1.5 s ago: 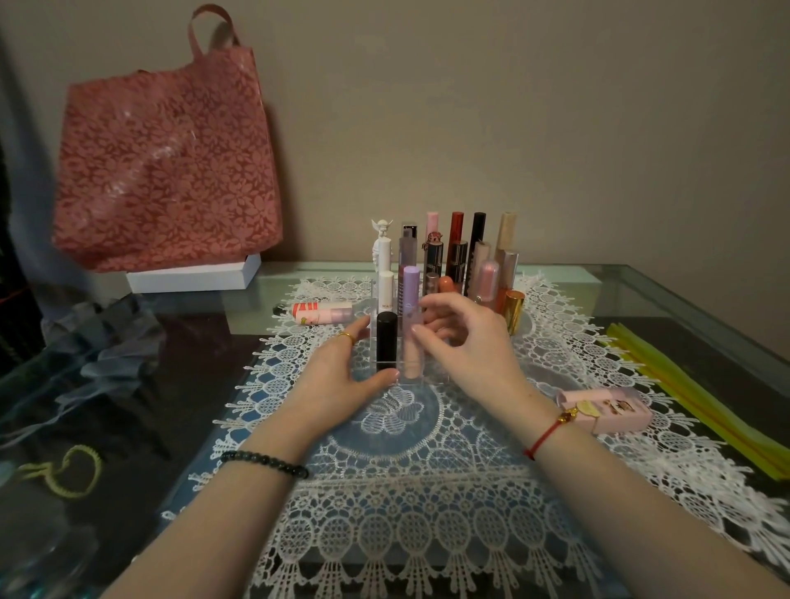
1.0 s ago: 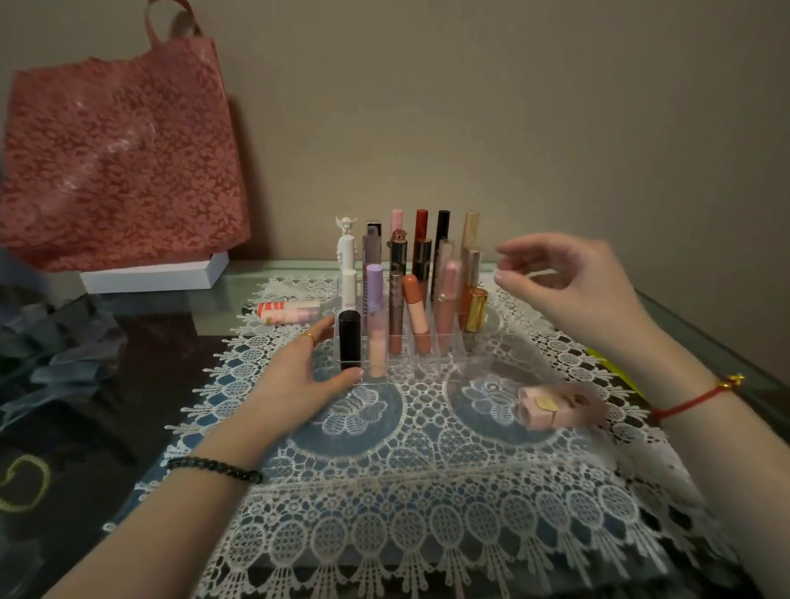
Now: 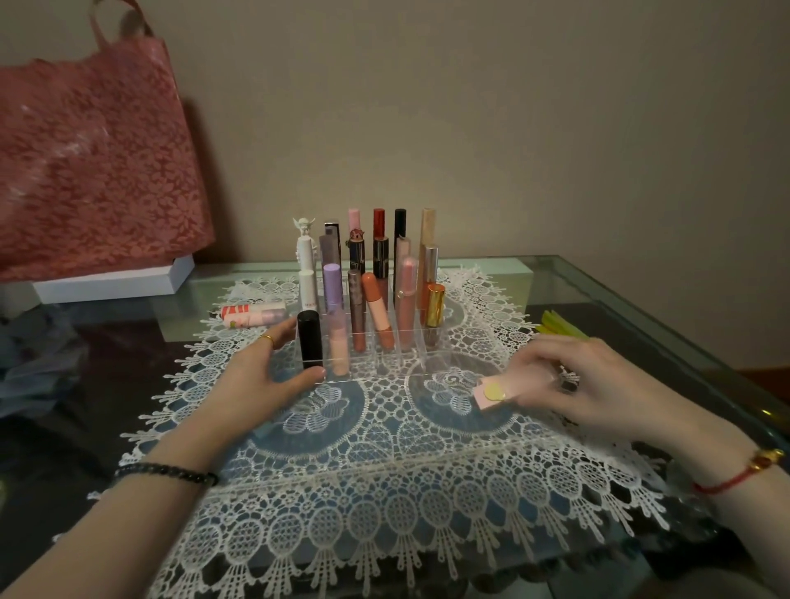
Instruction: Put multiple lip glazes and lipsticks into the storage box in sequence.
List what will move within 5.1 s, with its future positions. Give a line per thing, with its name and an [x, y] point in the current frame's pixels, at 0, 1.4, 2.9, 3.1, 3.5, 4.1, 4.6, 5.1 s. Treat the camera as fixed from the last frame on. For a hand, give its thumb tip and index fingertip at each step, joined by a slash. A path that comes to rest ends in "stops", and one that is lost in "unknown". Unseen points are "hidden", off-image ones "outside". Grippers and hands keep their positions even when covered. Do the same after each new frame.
pink rectangular lip glaze with cartoon print: [512, 388] [350, 331] [360, 338] stops
pale pink lip glaze with frosted lilac cap: [512, 380] [512, 380] [512, 380] [512, 380] [515, 382] [497, 344] [405, 278] [387, 321]
right hand: [509, 403]/[496, 376] [358, 316]/[344, 286] [497, 342]/[490, 301] [501, 373]/[492, 331] [513, 398]/[500, 373] [497, 349]/[483, 321] [404, 271]/[417, 226] [385, 315]/[382, 283]

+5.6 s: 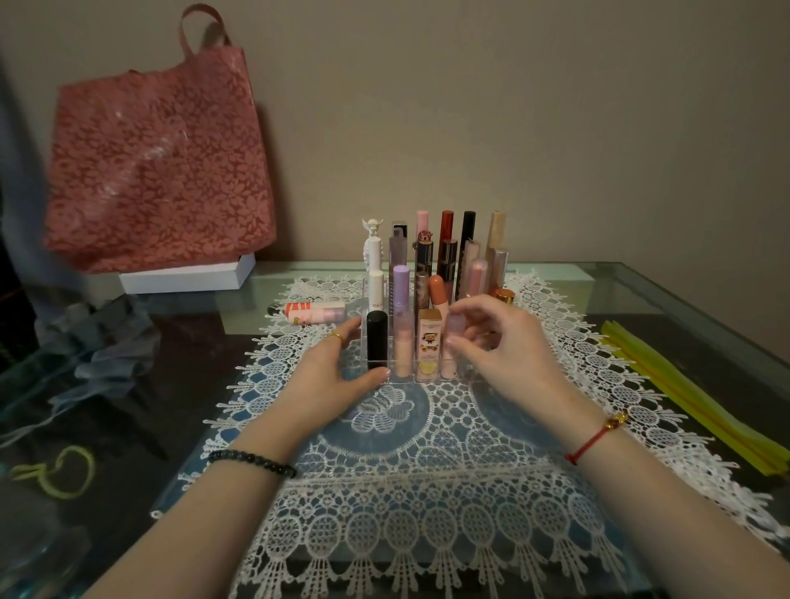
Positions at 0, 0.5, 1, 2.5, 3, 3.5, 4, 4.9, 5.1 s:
white lip tube with red stripes: [311, 312] [311, 312] [318, 310] [456, 285] [503, 296] [490, 319] [483, 338] stops
left hand: [394, 371]/[365, 309] [334, 348]/[327, 296] [300, 304]/[314, 283] [463, 282]/[453, 230] [488, 336]/[504, 288] [485, 378]/[488, 309] [482, 390]/[482, 325] [309, 284]/[317, 260] [309, 317]/[305, 300]
right hand: [447, 337]/[443, 306] [456, 327]/[453, 303] [468, 322]/[455, 309] [450, 330]/[456, 287] [492, 300]/[508, 264] [479, 323]/[491, 296] [476, 328]/[483, 307] [497, 301]/[492, 302] [507, 296]/[495, 299]

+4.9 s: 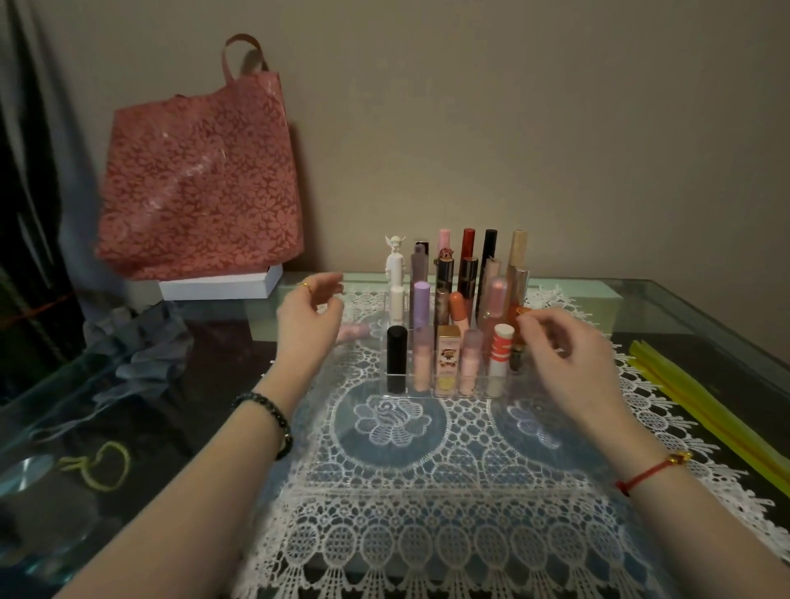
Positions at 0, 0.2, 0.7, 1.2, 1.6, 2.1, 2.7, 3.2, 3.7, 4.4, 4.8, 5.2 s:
pale pink lip glaze with frosted lilac cap: [349, 332] [347, 334] [336, 320] [471, 290] [499, 320] [563, 303] [530, 352] [527, 363] stops
left hand: [333, 297]/[341, 274] [332, 328]/[328, 311] [335, 322]/[325, 305] [459, 320]/[472, 298] [484, 351]/[493, 327] [427, 339]/[364, 267] [433, 400]/[399, 322] [435, 393]/[394, 324] [430, 387]/[395, 323] stops
right hand: [517, 320]/[512, 321] [527, 315]/[516, 318] [538, 309]/[521, 314] [506, 318]/[517, 274] [496, 332]/[501, 293] [564, 285]/[584, 271] [524, 334]/[529, 321] [519, 344]/[524, 331] [534, 302]/[530, 288] [451, 296]/[449, 282] [453, 296]/[457, 290] [457, 298]/[451, 291]

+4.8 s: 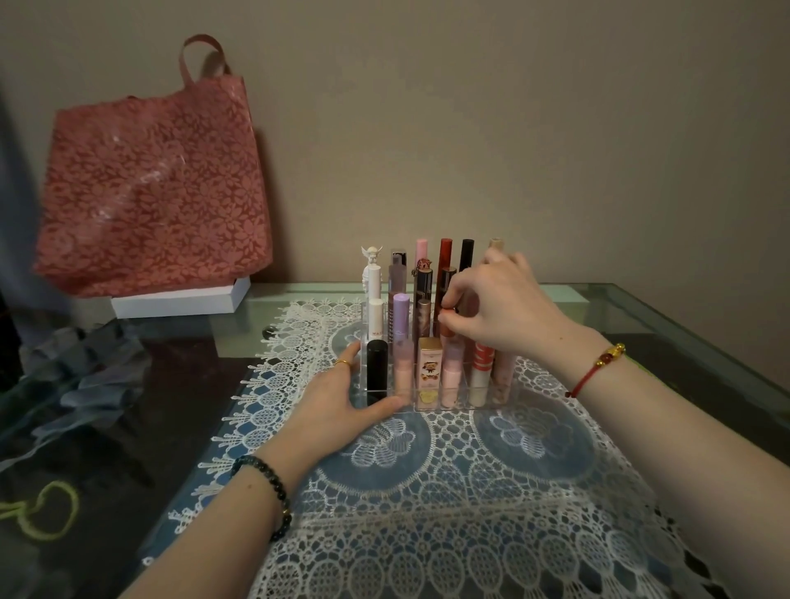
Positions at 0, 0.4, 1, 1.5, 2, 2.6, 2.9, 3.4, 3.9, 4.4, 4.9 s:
right hand: [432, 307]/[436, 300] [436, 309]/[430, 302] [437, 307]/[433, 302] [438, 308]/[433, 303] [437, 302]/[435, 296] [471, 284]/[466, 275] [472, 292]/[463, 286] stops

